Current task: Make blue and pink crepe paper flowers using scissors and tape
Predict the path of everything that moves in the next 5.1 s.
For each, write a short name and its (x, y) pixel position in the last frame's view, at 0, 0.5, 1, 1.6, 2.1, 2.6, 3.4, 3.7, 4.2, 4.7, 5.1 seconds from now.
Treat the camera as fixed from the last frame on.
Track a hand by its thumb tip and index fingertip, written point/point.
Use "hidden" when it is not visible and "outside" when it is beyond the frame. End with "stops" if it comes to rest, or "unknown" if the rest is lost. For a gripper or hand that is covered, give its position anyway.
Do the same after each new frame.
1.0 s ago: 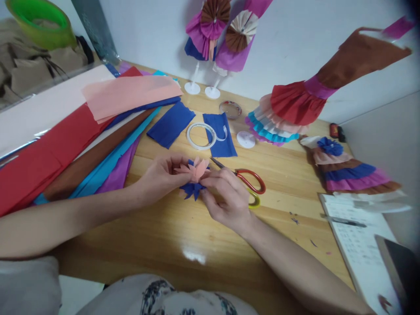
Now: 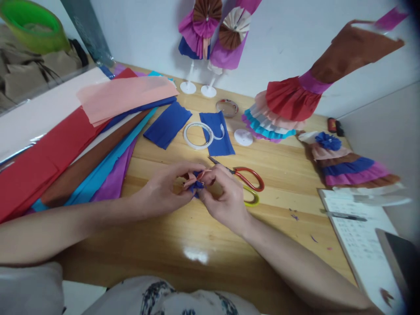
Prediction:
small pink and blue paper flower: (196, 182) (198, 178) (198, 179) (194, 181) (195, 184) (193, 184) (197, 184) (195, 185) (193, 181) (196, 171) (194, 171)
large pink and blue paper flower: (198, 182) (201, 179) (202, 179) (200, 178) (199, 183) (199, 181) (202, 183) (200, 185) (200, 179) (203, 174) (202, 176)
left hand: (199, 190)/(206, 174) (197, 184)/(198, 153) (201, 189)/(201, 186) (201, 187)/(198, 186) (203, 191)/(202, 191) (197, 191)/(195, 184) (190, 186)/(195, 185) (188, 184)/(197, 185) (183, 173)/(189, 169) (201, 181)/(198, 185) (195, 170)/(185, 177)
right hand: (201, 183)/(203, 186) (198, 184)/(203, 153) (198, 184)/(201, 158) (201, 181)/(199, 163) (201, 177)/(201, 178) (199, 178)/(202, 179) (201, 177)/(204, 180) (200, 179)/(202, 180) (205, 175)/(203, 175) (205, 171)/(203, 173) (206, 171)/(204, 173)

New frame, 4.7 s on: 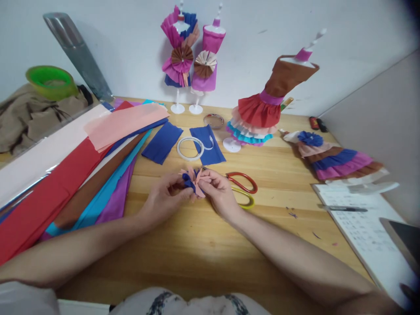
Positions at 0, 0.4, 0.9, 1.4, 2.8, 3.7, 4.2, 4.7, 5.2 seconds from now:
small pink and blue paper flower: (189, 181) (187, 181) (190, 182) (189, 183) (190, 182) (182, 182) (171, 181) (174, 186) (163, 172)
large pink and blue paper flower: (196, 184) (194, 185) (195, 187) (195, 186) (195, 188) (191, 186) (190, 189) stops
left hand: (195, 189)/(192, 194) (187, 180)/(180, 188) (194, 189)/(188, 193) (189, 185)/(186, 194) (194, 189)/(188, 194) unknown
right hand: (197, 180)/(197, 183) (197, 180)/(197, 182) (195, 182)/(196, 184) (194, 183)/(195, 184) (192, 188)/(195, 192) (192, 184)/(197, 185) (206, 182)/(201, 177) (192, 188)/(190, 189) (197, 182)/(194, 187)

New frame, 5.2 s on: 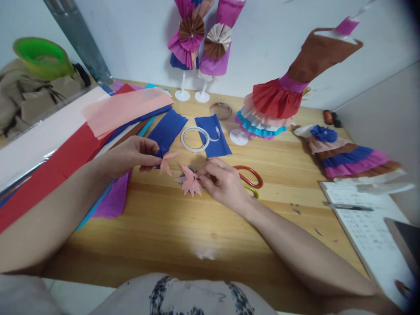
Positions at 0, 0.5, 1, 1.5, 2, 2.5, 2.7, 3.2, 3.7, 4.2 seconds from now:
small pink and blue paper flower: (165, 162) (167, 163) (168, 164) (168, 166) (170, 168) (168, 169) (170, 168) (173, 169) (179, 175) (187, 172)
left hand: (164, 163)/(156, 160) (165, 165)/(158, 163) (168, 168)/(159, 166) (167, 170)/(162, 168) (169, 172)/(165, 171) (174, 174)/(169, 172) (173, 174)/(169, 168) (179, 172)/(171, 171) (185, 176)/(179, 180) (189, 176)/(182, 180)
right hand: (201, 174)/(198, 179) (204, 179)/(200, 184) (204, 174)/(207, 177) (205, 180)/(199, 185) (201, 186)/(194, 189) (197, 185)/(195, 191) (199, 181)/(197, 186) (201, 178)/(196, 182) (195, 189)/(178, 175) (197, 180)/(192, 166)

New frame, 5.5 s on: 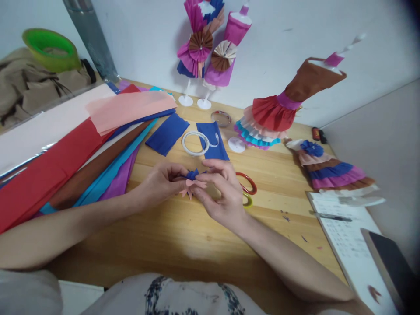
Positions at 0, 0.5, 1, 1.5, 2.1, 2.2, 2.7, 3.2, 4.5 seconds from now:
left hand: (197, 184)/(191, 189) (198, 177)/(187, 193) (197, 182)/(188, 191) (196, 188)/(189, 188) (197, 182)/(187, 183) (199, 184)/(190, 186) (198, 185)/(189, 185) (200, 186)/(193, 179) (197, 191)/(187, 191)
right hand: (197, 185)/(197, 181) (195, 184)/(196, 188) (195, 185)/(198, 188) (196, 186)/(199, 189) (195, 186)/(197, 188) (194, 185)/(196, 188) (194, 182)/(196, 178) (195, 179)/(201, 183) (188, 187)/(193, 184)

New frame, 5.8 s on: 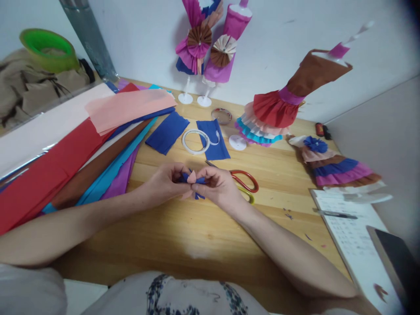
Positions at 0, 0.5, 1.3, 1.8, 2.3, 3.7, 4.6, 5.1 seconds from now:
small pink and blue paper flower: (192, 181) (196, 179) (196, 180) (196, 180) (188, 166) (161, 159) (158, 160) (161, 164)
left hand: (201, 189)/(190, 185) (194, 163)/(191, 176) (201, 182)/(189, 188) (197, 180)/(188, 187) (190, 166)/(183, 166) (164, 159)/(158, 158) (159, 158)/(159, 149) (160, 161)/(165, 169)
right hand: (186, 187)/(196, 185) (196, 179)/(199, 175) (195, 181)/(196, 178) (194, 184)/(193, 183) (199, 174)/(202, 175) (201, 179)/(196, 182) (170, 176)/(166, 175) (174, 174)/(168, 177)

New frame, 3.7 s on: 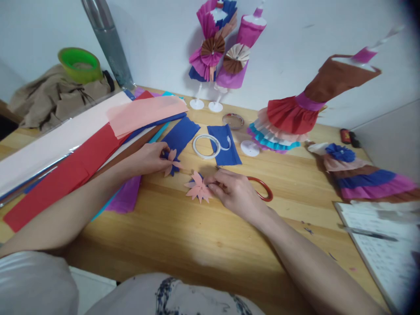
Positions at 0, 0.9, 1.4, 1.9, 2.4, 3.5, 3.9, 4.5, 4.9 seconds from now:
scissors with red and yellow handles: (259, 188) (259, 188) (259, 188) (259, 188) (259, 188) (259, 188) (244, 184) (248, 188) (260, 177)
left hand: (175, 162)/(169, 161) (170, 161)/(170, 152) (170, 164)/(176, 172) (166, 162)/(165, 171) (162, 162)/(165, 168) (174, 162)/(173, 165) (189, 153)/(191, 156) (197, 157)/(201, 160) (200, 157)/(202, 159)
right hand: (211, 183)/(206, 187) (180, 179)/(176, 178) (184, 178)/(178, 180) (214, 173)/(203, 179) (182, 176)/(177, 178) (244, 171)/(234, 173) (248, 190)/(238, 182) (249, 192)/(237, 173) (250, 181)/(245, 173)

